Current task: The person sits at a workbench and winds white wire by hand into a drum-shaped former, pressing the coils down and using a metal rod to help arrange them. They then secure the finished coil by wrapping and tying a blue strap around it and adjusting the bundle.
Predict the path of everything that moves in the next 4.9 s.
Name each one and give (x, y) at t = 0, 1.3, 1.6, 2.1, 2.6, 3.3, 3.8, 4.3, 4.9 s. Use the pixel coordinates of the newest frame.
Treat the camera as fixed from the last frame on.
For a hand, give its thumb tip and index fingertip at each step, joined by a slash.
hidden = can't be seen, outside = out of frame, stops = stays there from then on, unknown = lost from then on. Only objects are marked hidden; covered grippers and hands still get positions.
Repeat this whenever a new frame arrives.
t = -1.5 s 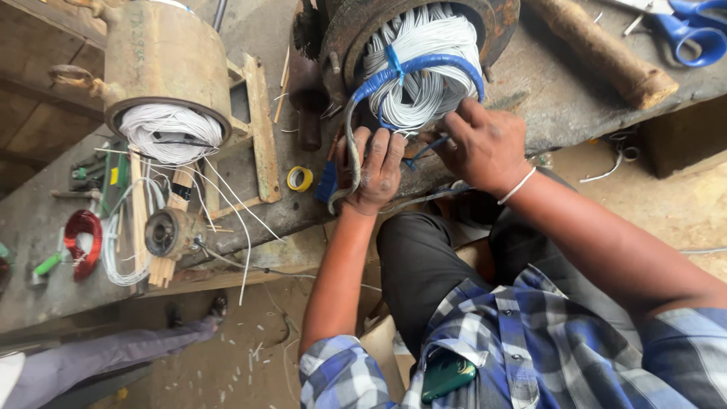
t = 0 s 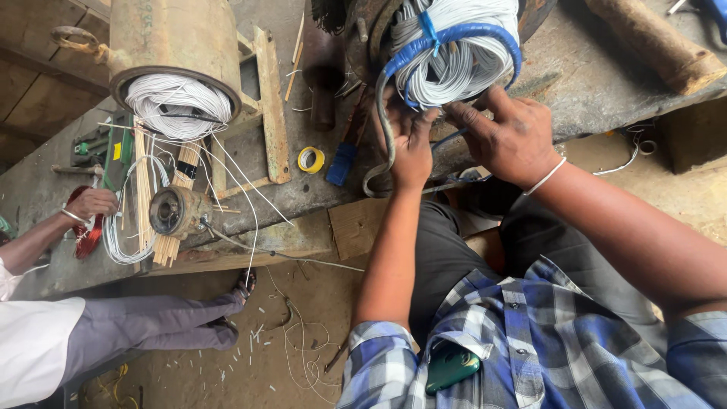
blue tying strap: (446, 139) hidden hidden (440, 157) (458, 160) (468, 146) (483, 155) (479, 172) (441, 125)
left hand: (432, 109)/(392, 84) (426, 123)/(432, 77) (421, 86)/(405, 66) (424, 102)/(410, 94) (431, 121)/(428, 103) (456, 86)/(428, 96) (425, 64)/(391, 43) (419, 81)/(380, 58) (439, 105)/(429, 84)
right hand: (460, 129)/(449, 105) (456, 111)/(450, 94) (454, 103)/(439, 73) (447, 115)/(437, 86) (453, 116)/(443, 92) (457, 93)/(447, 74) (453, 107)/(439, 75) (444, 113)/(434, 83) (458, 109)/(443, 83)

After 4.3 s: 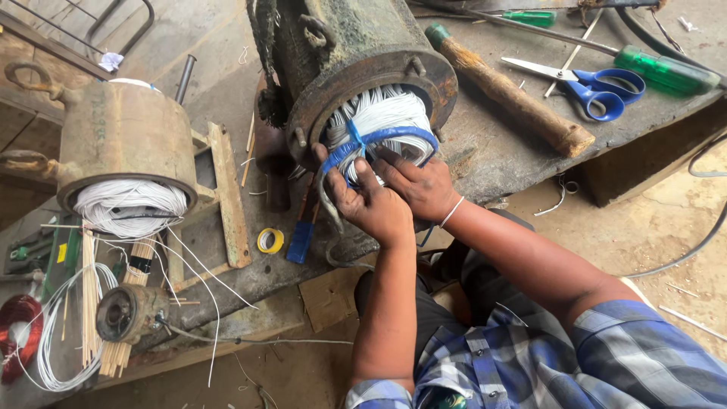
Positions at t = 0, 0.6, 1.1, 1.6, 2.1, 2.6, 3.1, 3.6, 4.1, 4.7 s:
blue tying strap: (427, 235) (388, 195) (449, 259) (430, 247) (412, 238) (396, 172) (397, 188) (400, 253) (384, 127) (390, 139)
left hand: (360, 164)/(324, 147) (383, 180)/(371, 163) (377, 174)/(384, 157) (387, 178)/(384, 163) (393, 152)/(394, 145) (395, 181)/(407, 178) (401, 210)/(412, 208) (387, 161)/(374, 149) (389, 160)/(371, 144) (399, 157)/(388, 148)
right hand: (389, 185)/(376, 161) (402, 179)/(384, 159) (460, 249)/(442, 210) (390, 150)/(384, 136) (397, 143)/(395, 133) (406, 158)/(398, 144) (410, 199)/(399, 191) (386, 152)/(393, 141) (396, 147)/(387, 134) (403, 137)/(401, 131)

